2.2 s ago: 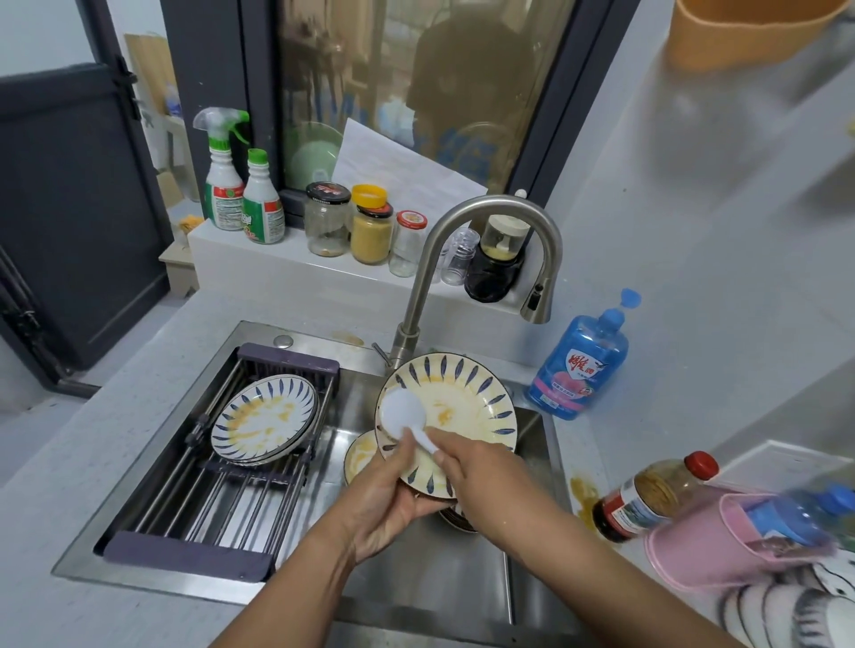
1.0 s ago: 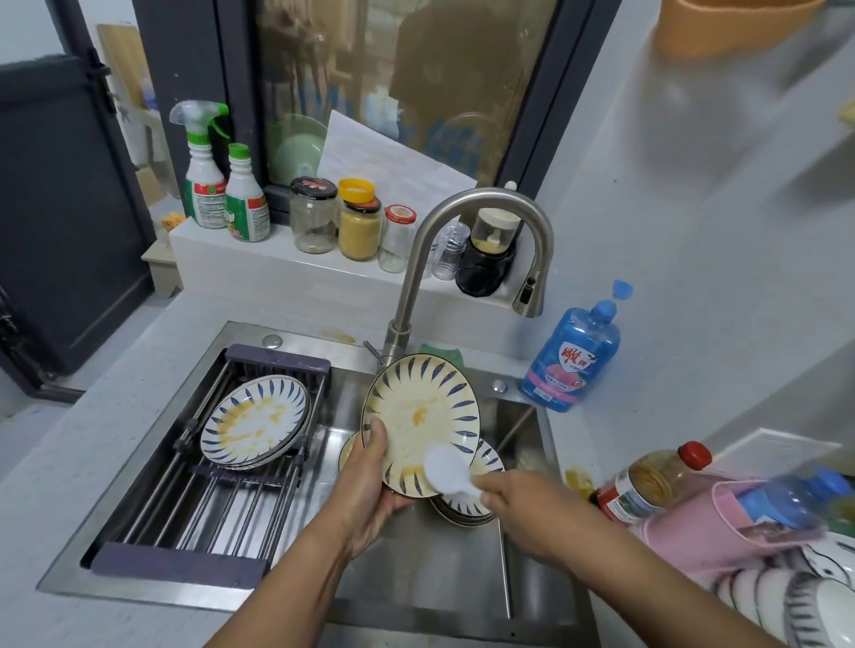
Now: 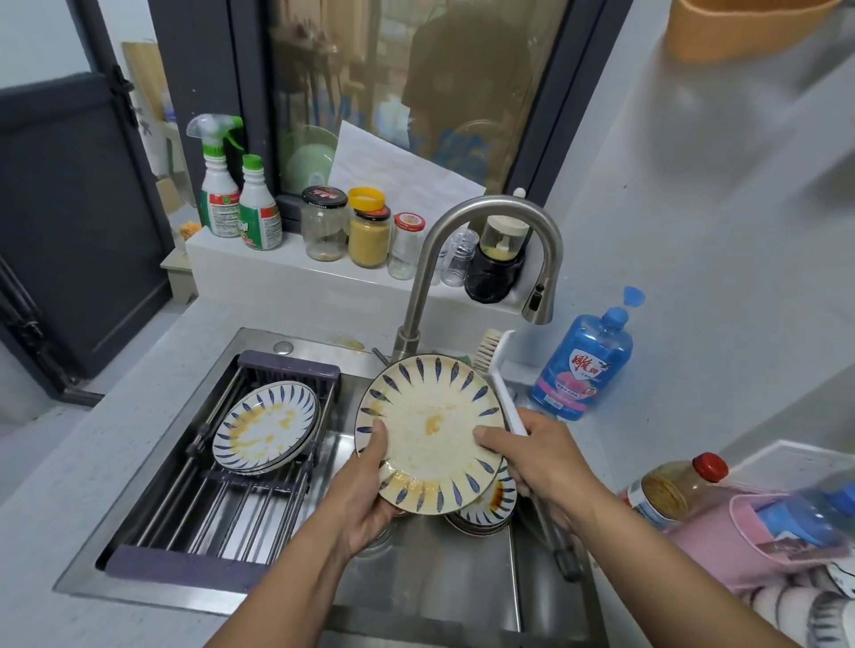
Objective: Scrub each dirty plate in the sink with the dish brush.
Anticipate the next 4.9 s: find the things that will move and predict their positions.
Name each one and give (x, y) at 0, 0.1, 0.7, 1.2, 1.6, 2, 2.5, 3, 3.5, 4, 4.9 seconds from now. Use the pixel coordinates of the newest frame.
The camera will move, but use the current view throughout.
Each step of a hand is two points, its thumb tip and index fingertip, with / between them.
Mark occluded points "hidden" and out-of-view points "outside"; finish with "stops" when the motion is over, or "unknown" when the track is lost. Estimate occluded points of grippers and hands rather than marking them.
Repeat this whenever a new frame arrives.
white long-handled dish brush: (513, 417) (509, 417) (463, 462) (456, 425) (447, 422) (457, 411) (527, 352) (475, 379) (489, 363) (508, 369) (537, 364)
blue-striped ceramic plate: (430, 433) (432, 434) (438, 472) (441, 456) (437, 448) (438, 443) (456, 429) (460, 445) (432, 420) (429, 423) (428, 405)
left hand: (383, 423)/(417, 434) (394, 427)/(420, 438) (433, 438)/(453, 437) (453, 489)/(443, 440) (442, 479)/(434, 429) (441, 480)/(436, 425) (436, 476)/(451, 416) (453, 458)/(459, 411) (428, 436)/(410, 390) (425, 453)/(422, 409) (410, 416)/(408, 376)
right hand: (478, 432)/(484, 434) (483, 442)/(481, 438) (473, 501)/(454, 452) (475, 436)/(448, 408) (460, 422)/(441, 405) (471, 418)/(449, 393) (492, 392)/(491, 335) (472, 427)/(437, 357) (507, 366)/(477, 352) (527, 367)/(500, 360) (498, 378)/(499, 338)

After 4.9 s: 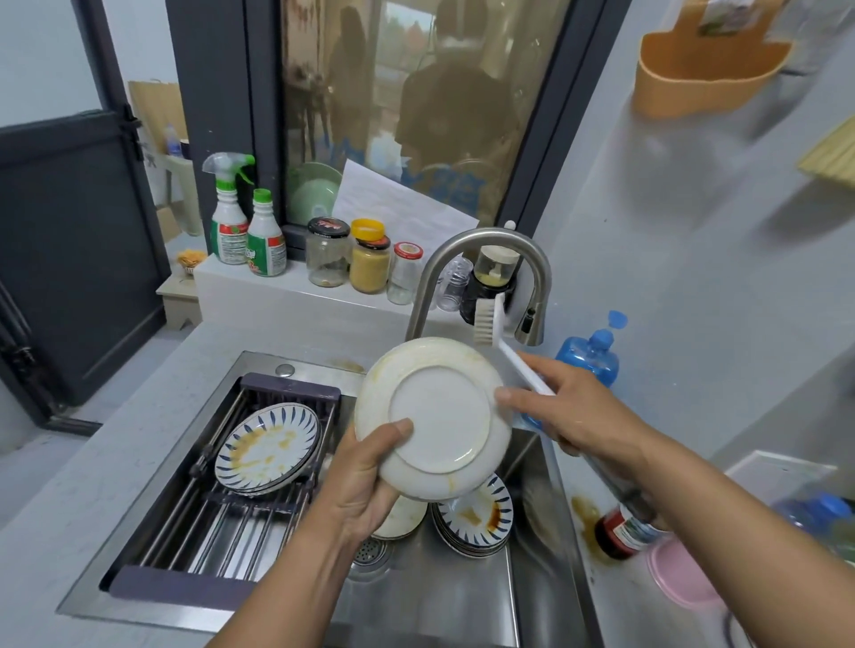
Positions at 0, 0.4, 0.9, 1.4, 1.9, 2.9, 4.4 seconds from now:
white long-handled dish brush: (532, 378) (483, 380) (466, 376) (493, 364) (497, 371) (445, 404) (489, 388)
blue-striped ceramic plate: (433, 418) (457, 446) (424, 423) (418, 406) (417, 415) (422, 452) (439, 456)
left hand: (416, 428)/(412, 393) (444, 459)/(440, 412) (421, 445)/(414, 404) (422, 425)/(400, 388) (418, 444)/(409, 405) (416, 451)/(408, 419) (426, 471)/(421, 433)
right hand: (498, 391)/(497, 355) (476, 431)/(448, 372) (475, 374)/(452, 358) (504, 363)/(481, 351) (509, 367)/(489, 363) (453, 403)/(433, 386) (502, 377)/(484, 379)

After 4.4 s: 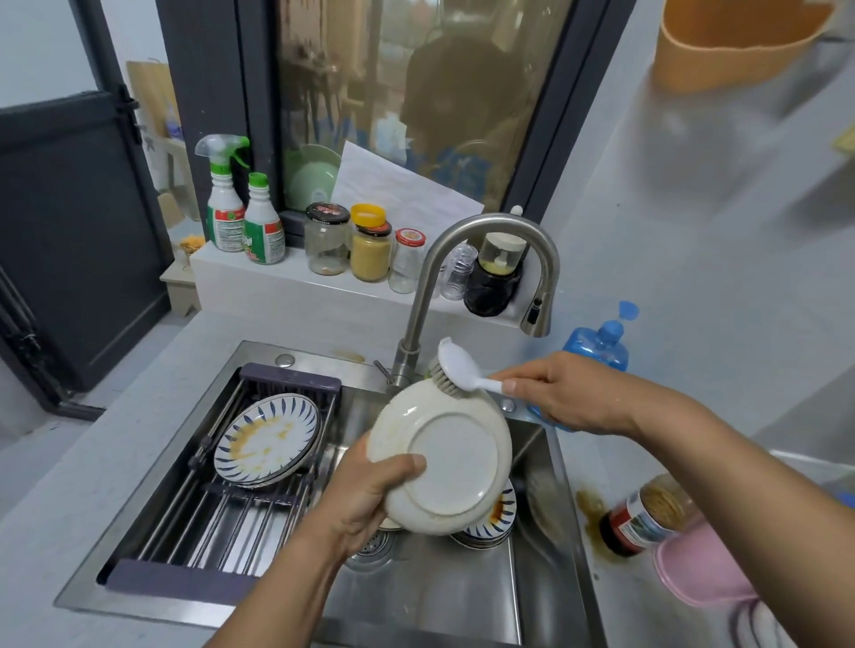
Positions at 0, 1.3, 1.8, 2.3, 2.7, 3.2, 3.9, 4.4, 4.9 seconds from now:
white long-handled dish brush: (492, 385) (464, 403) (455, 418) (468, 472) (463, 492) (455, 503) (460, 500) (507, 489) (514, 499)
blue-striped ceramic plate: (440, 454) (422, 440) (412, 443) (384, 474) (383, 478) (381, 485) (385, 488) (374, 480) (374, 480)
left hand: (426, 471)/(421, 430) (395, 418)/(405, 410) (425, 449)/(421, 431) (393, 515)/(426, 483) (385, 552)/(413, 502) (393, 526)/(415, 498) (409, 538)/(413, 501) (450, 503)/(432, 493) (442, 488)/(443, 465)
right hand: (506, 374)/(487, 375) (469, 403)/(453, 392) (454, 430)/(439, 400) (467, 485)/(461, 477) (465, 507)/(457, 502) (458, 517)/(450, 516) (462, 511)/(455, 506) (501, 511)/(497, 500) (510, 514)/(506, 516)

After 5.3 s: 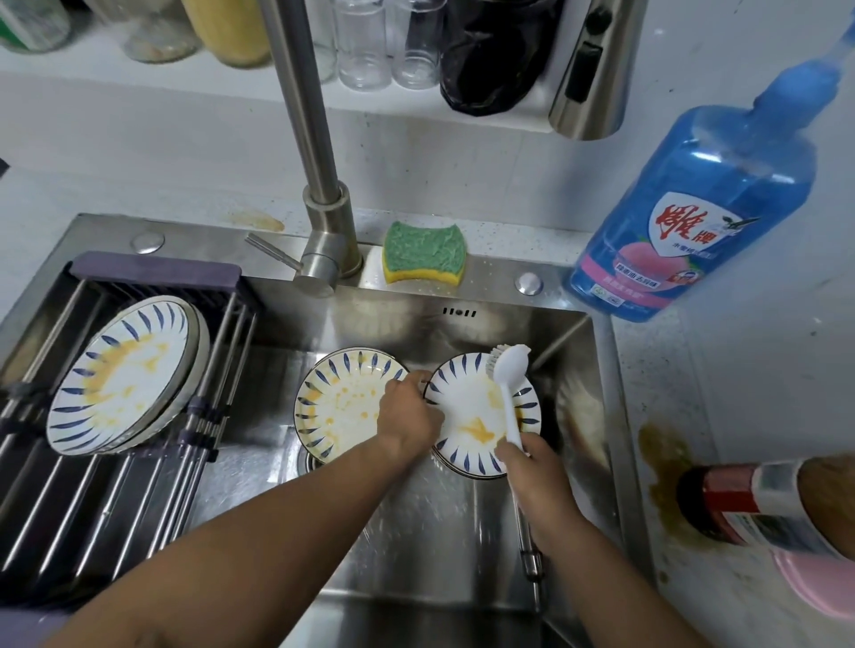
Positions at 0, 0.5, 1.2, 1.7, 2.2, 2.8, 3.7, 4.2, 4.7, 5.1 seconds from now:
white long-handled dish brush: (513, 428) (527, 423) (469, 411) (322, 419) (331, 583) (303, 490) (384, 480) (299, 428) outside outside
blue-striped ceramic plate: (481, 413) (481, 417) (380, 408) (363, 430) (324, 412) (366, 466) (315, 440) (332, 455) (299, 436) (248, 433)
left hand: (429, 418)/(432, 387) (435, 426)/(428, 404) (324, 508)/(351, 415) (317, 590)/(352, 459) (173, 436)/(304, 423) (304, 615)/(336, 485) (172, 472)/(291, 451) (270, 618)/(300, 497) outside/(292, 450) (24, 471)/(248, 452)
right hand: (500, 446)/(495, 452) (511, 450)/(505, 439) (500, 471)/(467, 391) (449, 500)/(326, 373) outside/(330, 525) (471, 593)/(300, 427) (542, 611)/(385, 401) (506, 541)/(306, 365) outside/(175, 600) outside

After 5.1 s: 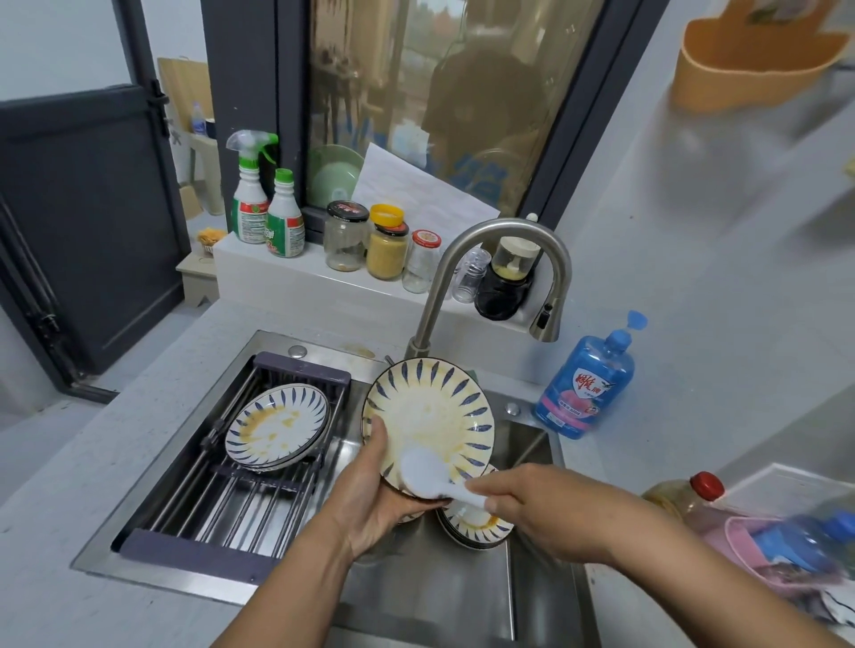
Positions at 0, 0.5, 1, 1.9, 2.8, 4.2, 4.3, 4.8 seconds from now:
white long-handled dish brush: (466, 496) (460, 431) (461, 469) (531, 403) (506, 402) (522, 370) (517, 371) (475, 392)
blue-striped ceramic plate: (427, 426) (461, 448) (438, 414) (463, 433) (435, 429) (455, 419) (456, 429) (423, 438)
left hand: (380, 415)/(430, 431) (436, 502)/(454, 458) (397, 412)/(429, 426) (453, 487)/(481, 428) (441, 451)/(434, 411) (440, 437)/(444, 407) (437, 444)/(438, 407) (417, 443)/(420, 405)
right hand: (488, 494)/(465, 488) (502, 450)/(464, 415) (483, 479)/(463, 456) (502, 430)/(497, 435) (521, 417)/(498, 382) (490, 421)/(495, 370) (492, 429)/(489, 368) (495, 393)/(469, 368)

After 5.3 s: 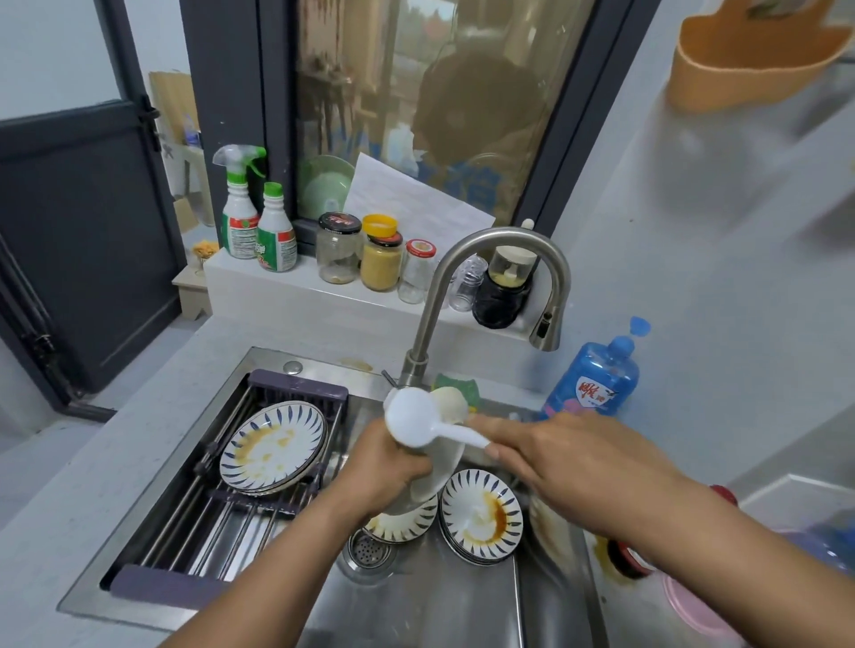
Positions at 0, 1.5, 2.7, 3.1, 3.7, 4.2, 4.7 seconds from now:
white long-handled dish brush: (464, 434) (464, 427) (528, 380) (499, 389) (537, 396) (520, 398) (552, 390)
blue-striped ceramic plate: (436, 461) (427, 461) (459, 441) (458, 459) (428, 428) (443, 444) (423, 400)
left hand: (424, 468)/(429, 431) (422, 466)/(425, 441) (436, 454)/(446, 418) (456, 470)/(454, 426) (422, 449)/(408, 408) (437, 467)/(429, 424) (411, 410)/(414, 386)
right hand: (483, 445)/(457, 409) (483, 436)/(458, 403) (488, 430)/(495, 372) (489, 435)/(470, 355) (563, 400)/(531, 390) (546, 397)/(516, 388) (581, 394)/(548, 387)

